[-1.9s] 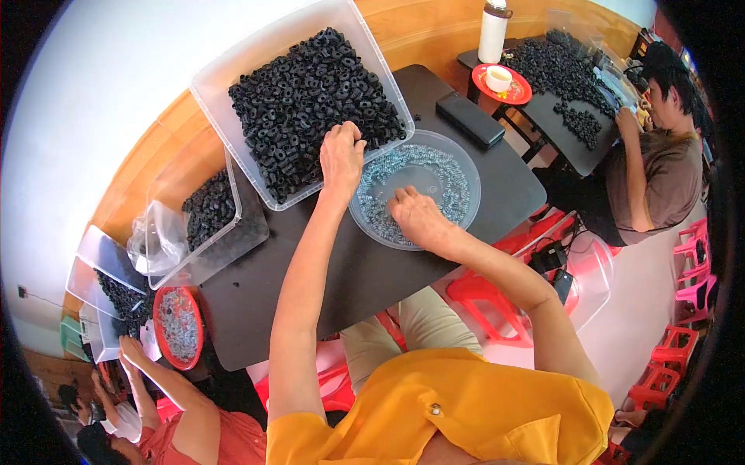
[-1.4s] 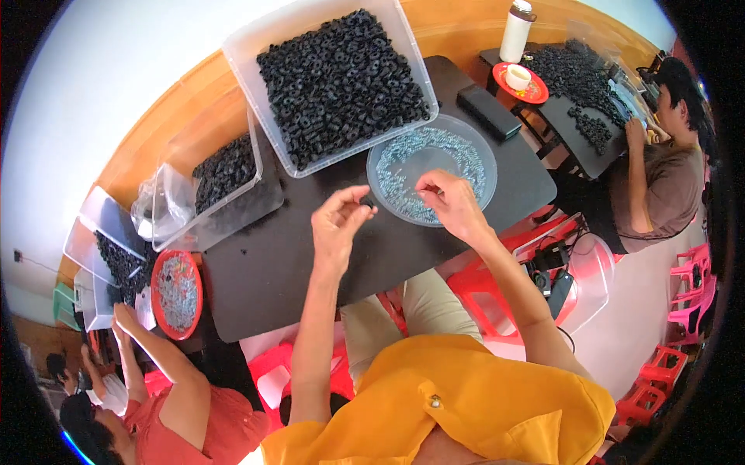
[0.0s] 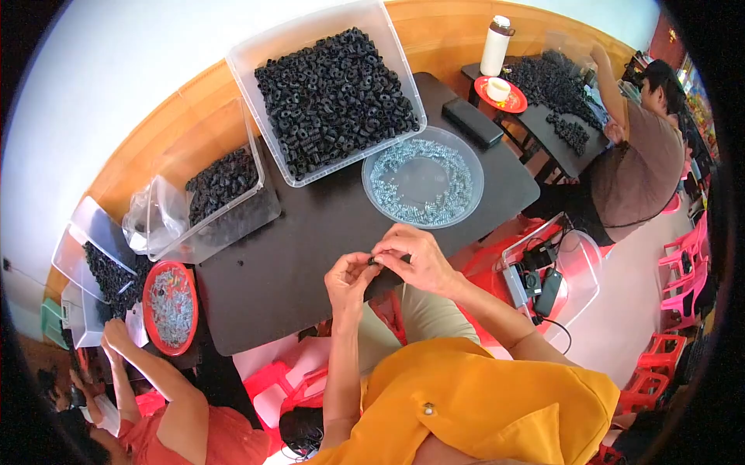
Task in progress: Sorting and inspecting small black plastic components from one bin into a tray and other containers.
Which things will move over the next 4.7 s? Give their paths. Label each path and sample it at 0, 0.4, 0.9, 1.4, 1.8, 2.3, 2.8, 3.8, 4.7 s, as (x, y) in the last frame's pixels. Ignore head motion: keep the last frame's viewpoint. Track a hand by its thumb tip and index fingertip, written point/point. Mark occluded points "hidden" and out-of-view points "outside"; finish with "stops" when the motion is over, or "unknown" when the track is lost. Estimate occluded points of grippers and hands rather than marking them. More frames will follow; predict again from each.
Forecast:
small black plastic insert: hidden hidden hidden (374, 115) (374, 251) (373, 255) hidden hidden hidden
left hand: (375, 265)/(369, 256) (372, 265)/(368, 257) (375, 265)/(372, 256) (375, 264)/(372, 256) (371, 261)/(367, 253) (372, 263)/(368, 255) (371, 261)/(368, 255) (364, 253)/(360, 250) (185, 184)/(176, 179)
right hand: (383, 254)/(384, 249) (379, 124)/(378, 121) (370, 110)/(368, 103) (381, 117)/(375, 113) (377, 243)/(371, 238) (381, 251)/(377, 246) (379, 253)/(377, 249) (375, 259)/(366, 244) (420, 246)/(420, 240)

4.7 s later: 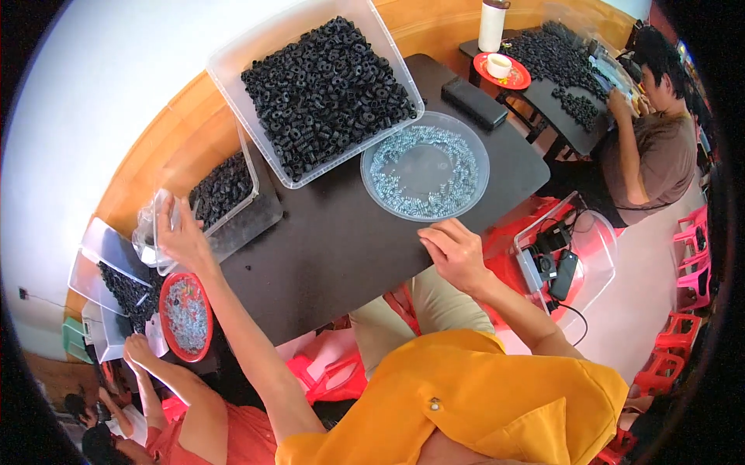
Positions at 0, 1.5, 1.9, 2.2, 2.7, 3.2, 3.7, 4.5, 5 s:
black plastic ring part: hidden (357, 223) (376, 238) stops
small metal spring: hidden hidden hidden hidden hidden hidden hidden (388, 216) (380, 238)
left hand: (183, 198)/(175, 193) (356, 223)/(355, 212) (378, 242)/(372, 232) (380, 244)/(377, 236) stops
right hand: (426, 240)/(425, 234) (430, 171)/(425, 168) (426, 169)/(422, 168) (426, 162)/(421, 160) (429, 159)/(425, 158) (441, 154)/(432, 148) (440, 160)/(431, 157) (401, 212)/(398, 208) (387, 239)/(384, 234)

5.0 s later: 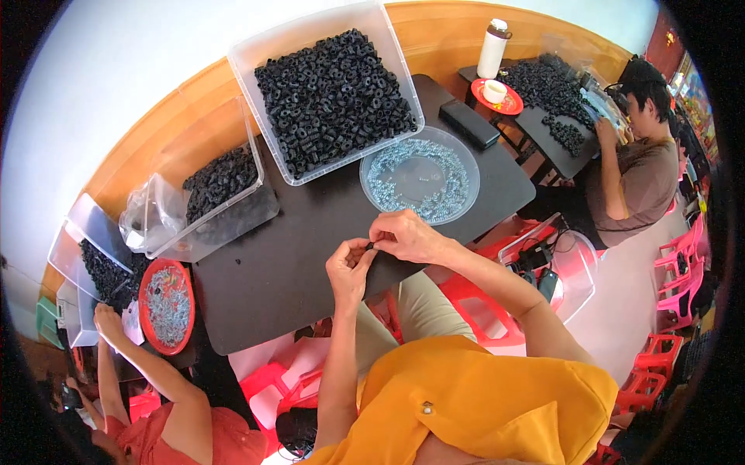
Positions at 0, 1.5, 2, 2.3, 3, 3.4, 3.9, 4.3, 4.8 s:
right hand: (380, 243)/(378, 238) (348, 138)/(346, 123) (377, 116)/(376, 114) (358, 121)/(351, 120) (359, 119)/(353, 116) (361, 124)/(355, 116) (358, 121)/(355, 118) (358, 118)/(357, 115) (378, 217)/(369, 214)

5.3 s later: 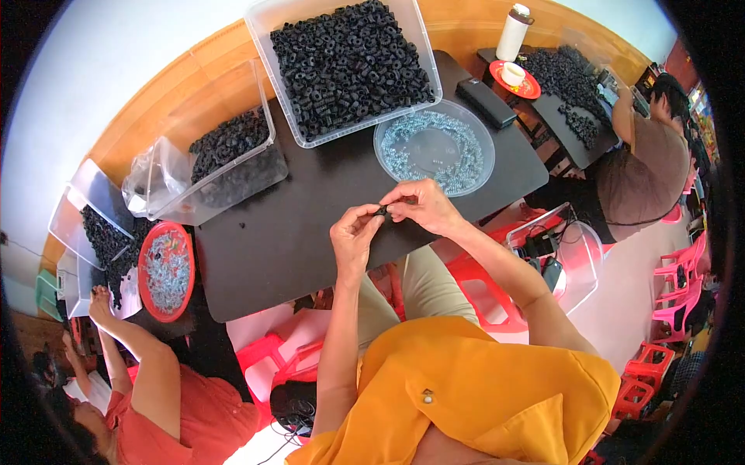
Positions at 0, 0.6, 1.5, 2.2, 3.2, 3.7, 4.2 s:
left hand: (379, 218)/(376, 206) (381, 219)/(381, 211) (372, 212)/(369, 208) (307, 187)/(302, 181) (311, 96)/(310, 87) (341, 80)/(339, 73) (360, 137)/(358, 124)
right hand: (392, 208)/(384, 204) (396, 210)/(392, 205) (380, 220)/(371, 210) (382, 221)/(379, 200) (441, 164)/(441, 161) (450, 153)/(451, 150) (458, 154)/(455, 150)

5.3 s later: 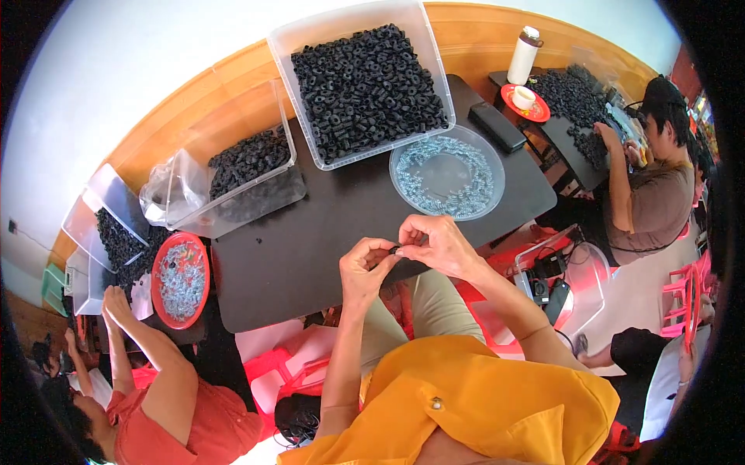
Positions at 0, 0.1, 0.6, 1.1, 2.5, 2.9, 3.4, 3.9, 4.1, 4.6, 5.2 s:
black plastic ring part: (393, 250) (391, 248) (381, 247) (383, 249) (382, 248) (382, 248) (380, 249) (376, 249) (374, 248) (380, 247) (379, 245)
small black plastic insert: hidden hidden hidden hidden hidden hidden hidden hidden hidden (362, 118) (391, 241)
left hand: (396, 255)/(392, 245) (393, 253)/(388, 243) (382, 252)/(377, 244) (385, 252)/(380, 244) (383, 252)/(379, 244) (383, 252)/(378, 244) (379, 253)/(374, 246) (377, 253)/(372, 245) (375, 253)/(369, 245) (381, 252)/(376, 244) (379, 250)/(376, 241)
right hand: (404, 250)/(408, 242) (400, 249)/(403, 242) (361, 122)/(358, 120) (350, 107)/(341, 102) (369, 91)/(364, 91) (385, 86)/(379, 84) (357, 108)/(360, 100) (352, 107)/(355, 99) (349, 102)/(353, 95) (371, 121)/(363, 114) (396, 238)/(389, 235)

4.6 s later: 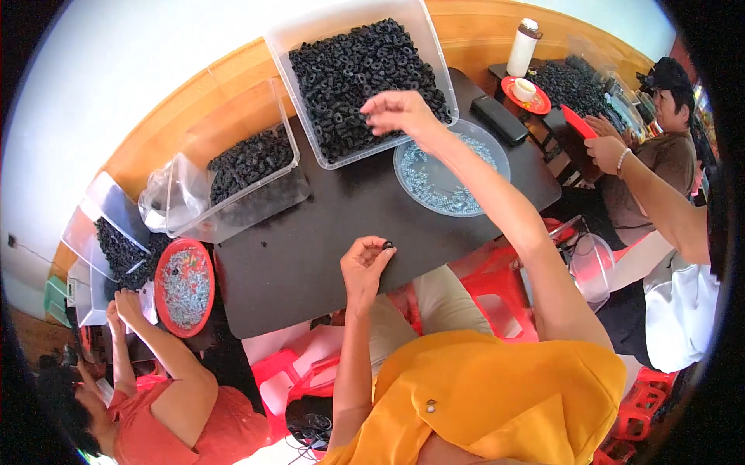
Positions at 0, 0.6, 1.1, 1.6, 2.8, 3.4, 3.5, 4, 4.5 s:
small black plastic insert: (365, 115) (399, 239) (393, 241) hidden hidden hidden hidden hidden hidden
right hand: (374, 118)/(366, 111) (404, 236)/(397, 233) (401, 243)/(394, 238) (402, 241)/(399, 237) (402, 241)/(396, 237) (403, 251)/(401, 238) (403, 250)/(400, 237) (399, 252)/(396, 239) (396, 249)/(393, 233)

